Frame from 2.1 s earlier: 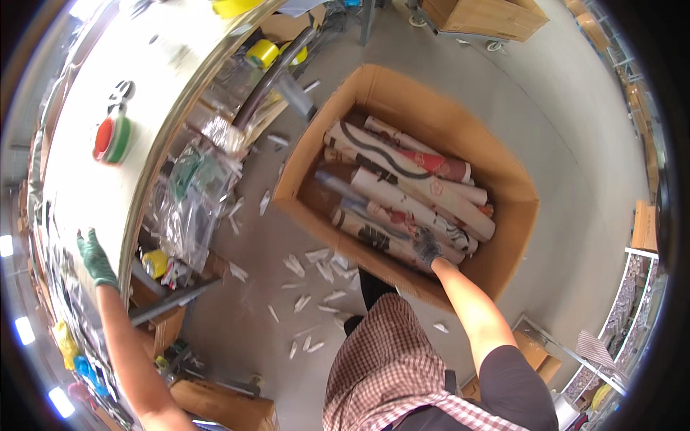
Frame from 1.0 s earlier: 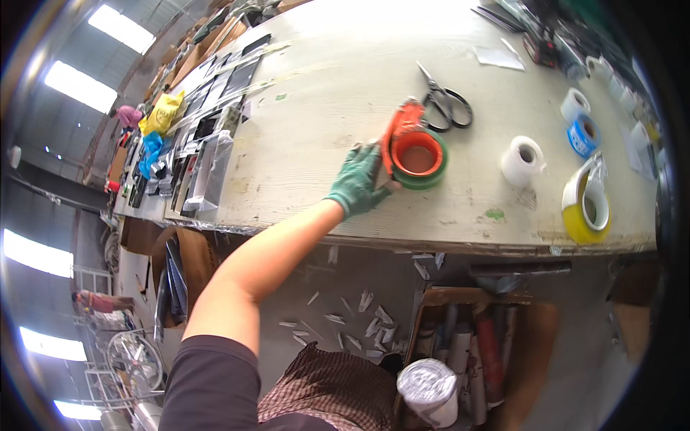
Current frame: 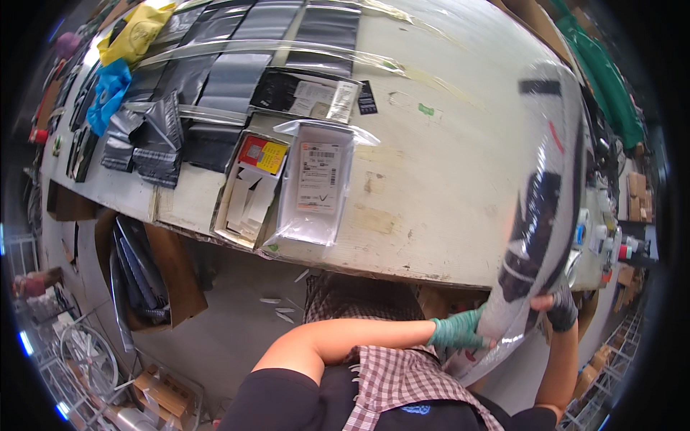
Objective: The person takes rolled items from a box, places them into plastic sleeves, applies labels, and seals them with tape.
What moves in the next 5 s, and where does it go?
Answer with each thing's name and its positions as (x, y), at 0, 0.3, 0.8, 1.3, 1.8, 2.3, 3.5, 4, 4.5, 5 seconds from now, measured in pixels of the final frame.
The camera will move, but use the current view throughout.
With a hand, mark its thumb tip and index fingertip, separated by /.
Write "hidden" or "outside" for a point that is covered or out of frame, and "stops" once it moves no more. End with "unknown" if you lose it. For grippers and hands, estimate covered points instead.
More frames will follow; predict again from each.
rolled mat with wavy black stripe: (530, 242) (438, 256) (470, 363) (474, 334) (473, 327) (473, 327) hidden hidden hidden hidden
rolled mat with black characters and red flowers: (427, 343) (427, 343) (427, 343) (427, 343) (409, 335) (453, 374) (505, 184) (508, 192) stops
gray plastic mailing sleeve: hidden hidden hidden hidden hidden hidden (144, 144) (147, 144) (133, 238) (424, 126)
left hand: (490, 347)/(499, 320) (443, 347)/(453, 337) (440, 376)/(438, 366) (488, 295)/(504, 280) (479, 275)/(494, 236) (476, 284)/(491, 261) (162, 157)/(159, 142) (129, 167)/(130, 159) (164, 417)/(161, 419) (384, 224)/(381, 197)
right hand: (534, 308)/(530, 258) (467, 336)/(463, 295) (459, 390)/(469, 360) (464, 363)/(472, 358) (401, 327)/(408, 323) (463, 365)/(458, 351) (497, 191)/(507, 155) (455, 155)/(455, 136) (176, 167)/(169, 163) (476, 89)/(496, 70)

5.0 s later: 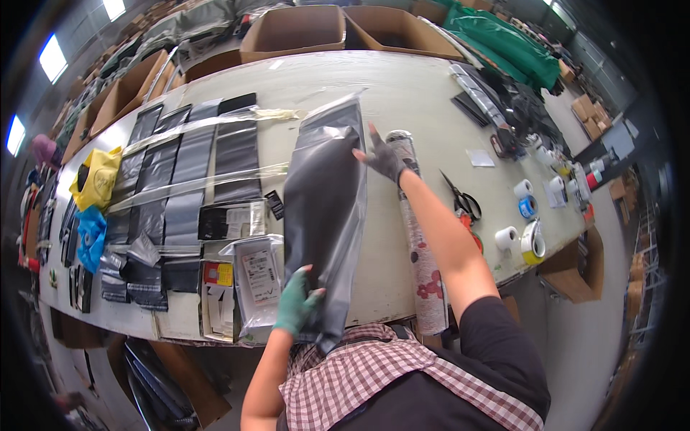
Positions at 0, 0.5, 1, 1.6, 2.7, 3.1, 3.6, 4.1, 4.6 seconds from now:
rolled mat with black characters and red flowers: (420, 237) (435, 264) (422, 331) (421, 288) hidden hidden hidden hidden hidden
gray plastic mailing sleeve: (323, 210) (360, 182) (374, 169) (359, 139) (354, 183) stops
left hand: (323, 293)/(314, 275) (359, 263)/(367, 236) (375, 229)/(377, 226) (359, 214)/(342, 195) (337, 283)/(336, 279) (253, 298)/(252, 298) (224, 304)/(214, 307) (226, 304)/(216, 304) (234, 298)/(228, 302)
right hand: (360, 156)/(374, 127) (439, 292)/(435, 273) (447, 390)/(436, 360) (435, 315)/(419, 307) (402, 270)/(399, 273) (412, 286)/(412, 293) (420, 298)/(419, 304) (411, 293)/(410, 300) (410, 296)/(409, 301)

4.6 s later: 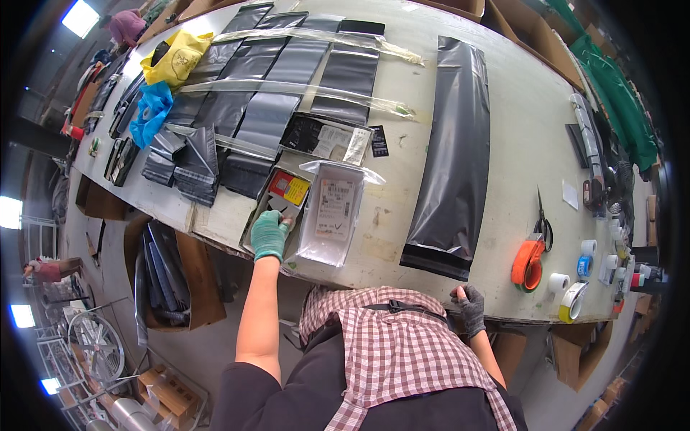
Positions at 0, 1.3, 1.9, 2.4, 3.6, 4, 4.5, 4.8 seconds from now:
gray plastic mailing sleeve: (453, 158) (460, 159) (457, 163) (463, 166) (444, 171) (454, 167) (443, 186) (447, 183)
left hand: (288, 219)/(278, 221) (433, 246)/(438, 241) (453, 270)/(452, 267) (328, 336)/(328, 327) (401, 218)/(398, 214) (421, 258)/(412, 230) (329, 236)/(330, 230) (330, 230)/(327, 226)
right hand: (459, 289)/(454, 293) (424, 255)/(428, 252) (456, 261)/(447, 264) (476, 247)/(472, 228) (450, 236)/(457, 241) (424, 231)/(448, 201) (422, 250)/(446, 222) (405, 264)/(405, 249)

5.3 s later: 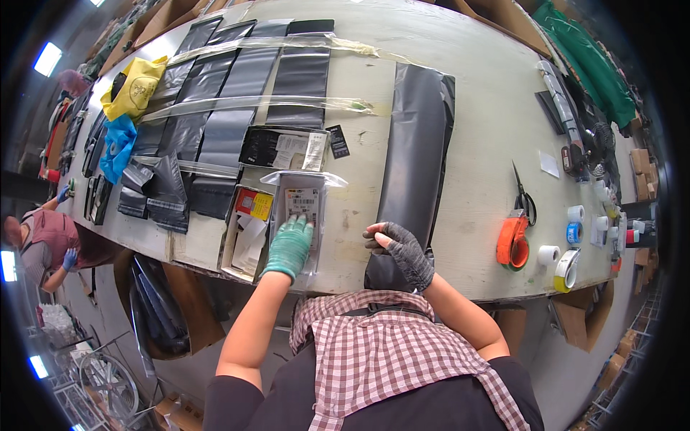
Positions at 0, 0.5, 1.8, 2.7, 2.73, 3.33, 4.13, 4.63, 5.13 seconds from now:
gray plastic mailing sleeve: (415, 170) (415, 170) (415, 170) (415, 170) (415, 170) (402, 219) (400, 222) (374, 225) (369, 224)
white shipping label: (301, 213) (321, 216) (379, 249) (421, 188) (417, 186) (396, 246) (402, 232) hidden hidden
orange tape dispenser: (512, 241) (512, 241) (512, 241) (512, 241) (512, 241) (483, 251) (419, 331) (378, 338) (397, 331)
left hand: (306, 242)/(310, 223) (322, 245)/(316, 241) (382, 254)/(380, 254) (350, 296)/(342, 273) (373, 290)/(364, 264) (389, 333)/(358, 292) (348, 308)/(343, 306) (323, 325)/(358, 311) (315, 313)/(337, 303)
right hand: (382, 235)/(372, 230) (372, 239)/(359, 239) (387, 256)/(370, 247) (410, 163)/(428, 139) (407, 170)/(426, 145) (475, 268)/(486, 264) (424, 337)/(428, 330) (383, 344)/(389, 332) (402, 333)/(412, 328)

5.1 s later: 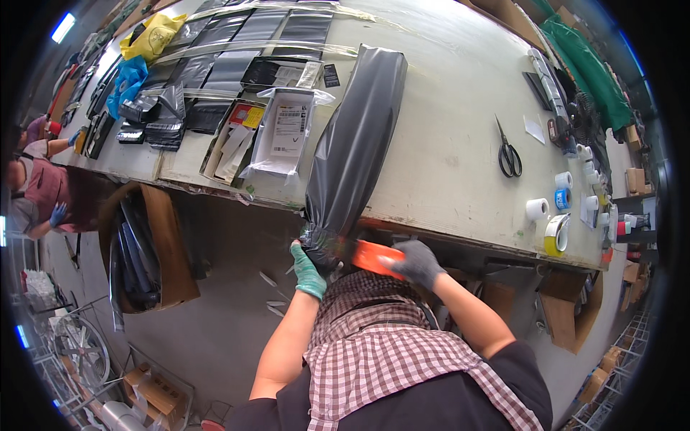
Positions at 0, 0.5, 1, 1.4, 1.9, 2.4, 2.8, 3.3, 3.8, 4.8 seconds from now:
rolled mat with wavy black stripe: hidden hidden hidden hidden hidden hidden hidden hidden (501, 316) (469, 324)
gray plastic mailing sleeve: (354, 156) (362, 148) (427, 169) (442, 185) (440, 83) hidden hidden hidden hidden hidden
white shipping label: hidden hidden (435, 173) (455, 198) (460, 96) hidden hidden hidden hidden hidden
orange tape dispenser: (377, 259) (505, 194) stops
left hand: (291, 238)/(315, 234) (304, 236)/(335, 231) (363, 236)/(368, 227) (413, 153)/(436, 164) (410, 44)/(425, 48) (377, 149)/(383, 145) (376, 211)/(378, 200) (376, 211)/(380, 199) (437, 235)/(453, 217) (446, 230)/(457, 222)
right hand: (383, 262)/(394, 263) (491, 210)/(506, 205) (420, 272)/(407, 251) (478, 302)/(457, 283) (477, 198)/(469, 192) (396, 93)/(388, 79) (453, 241)/(445, 224) (446, 233)/(443, 220) (435, 290)/(437, 280) (436, 359)/(453, 351)

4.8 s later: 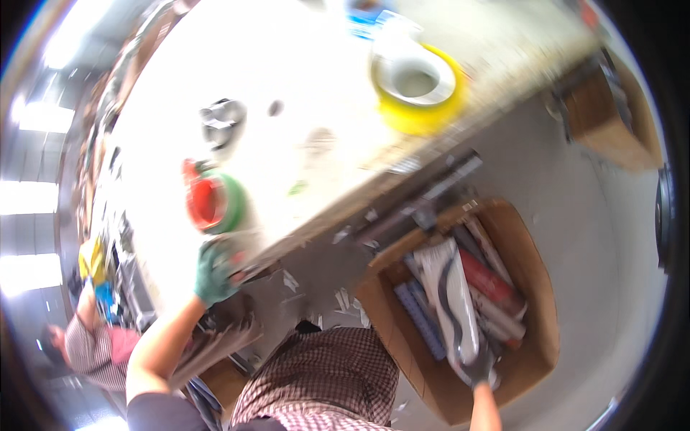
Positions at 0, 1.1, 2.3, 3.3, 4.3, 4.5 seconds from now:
rolled mat with wavy black stripe: (455, 307) (165, 182) (184, 147) (202, 134) (143, 175) (143, 175)
gray plastic mailing sleeve: hidden (126, 300) (146, 304) (147, 305) (115, 330) (118, 312)
left hand: (238, 273)/(238, 255) (124, 297)/(118, 296) (135, 306)/(135, 313) (136, 320)/(137, 325) (126, 362)/(133, 343) (115, 303)/(122, 295)
right hand: (456, 358)/(479, 334) (194, 236)/(165, 194) (196, 208)/(190, 168) (208, 185)/(209, 146) (138, 362)/(145, 363) (109, 337)/(115, 328)

